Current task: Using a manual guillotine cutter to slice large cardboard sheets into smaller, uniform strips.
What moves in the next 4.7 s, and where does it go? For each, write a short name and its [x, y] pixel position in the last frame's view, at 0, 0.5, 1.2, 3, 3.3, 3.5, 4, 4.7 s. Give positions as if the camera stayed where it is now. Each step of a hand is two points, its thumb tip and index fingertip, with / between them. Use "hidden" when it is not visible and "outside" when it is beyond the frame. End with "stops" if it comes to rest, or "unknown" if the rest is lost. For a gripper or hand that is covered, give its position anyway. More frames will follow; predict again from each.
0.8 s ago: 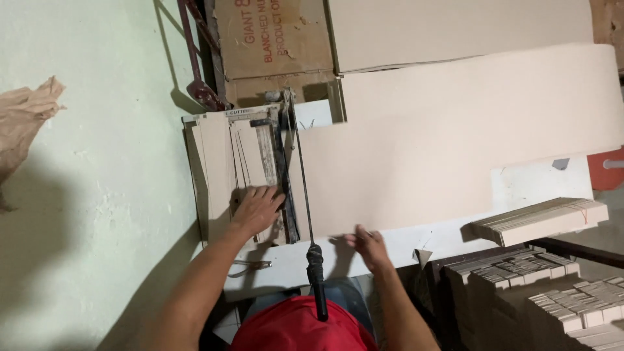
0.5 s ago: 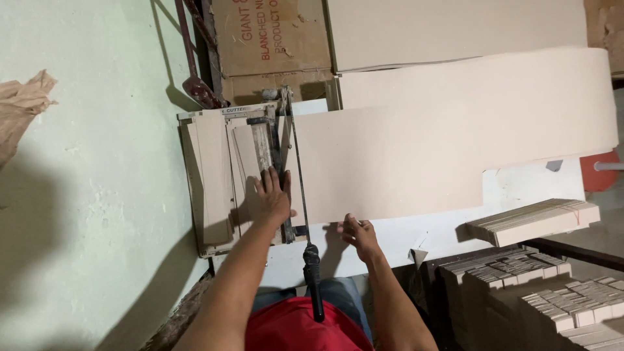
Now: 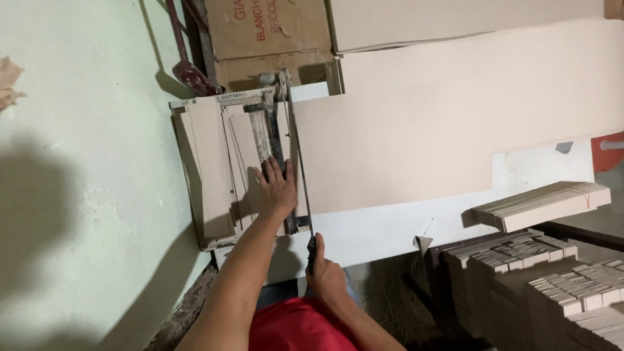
large beige cardboard sheet: [429, 137] [429, 137] [439, 143] [440, 134] [440, 134] [440, 134] [440, 134] [502, 135]
narrow cardboard strip: hidden [291, 155] [242, 155] [247, 161] [247, 161] hidden hidden hidden
narrow cardboard strip: hidden hidden hidden hidden [293, 168] [257, 163] [241, 153] [246, 155]
left hand: [293, 205]/[289, 161] [299, 202]/[309, 189] [263, 199]/[273, 188] [293, 202]/[298, 160] [299, 201]/[298, 199] [288, 212]/[283, 211] [255, 199]/[262, 183] [279, 228]/[276, 206]
right hand: [313, 270]/[322, 235] [308, 269]/[324, 230] [392, 210]/[392, 219] [308, 267]/[324, 233] [326, 272]/[328, 240] [341, 255]/[344, 239] [387, 202]/[398, 208] outside

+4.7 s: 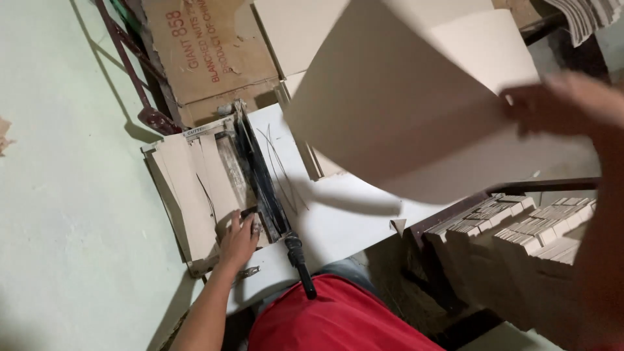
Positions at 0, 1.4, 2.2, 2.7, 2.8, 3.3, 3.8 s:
large beige cardboard sheet: [419, 107] [364, 128] [364, 127] [364, 127] [364, 127] [365, 134] [356, 128]
left hand: [257, 233]/[252, 215] [265, 215]/[257, 198] [271, 212]/[258, 180] [282, 209]/[277, 211] [278, 224]/[271, 228] [259, 211]/[256, 195] [274, 218]/[253, 181]
right hand: [517, 119]/[513, 121] [316, 205]/[319, 211] [295, 262]/[297, 230] [293, 244]/[302, 223] [313, 218]/[323, 212] [327, 208]/[332, 213] [289, 239]/[299, 221]

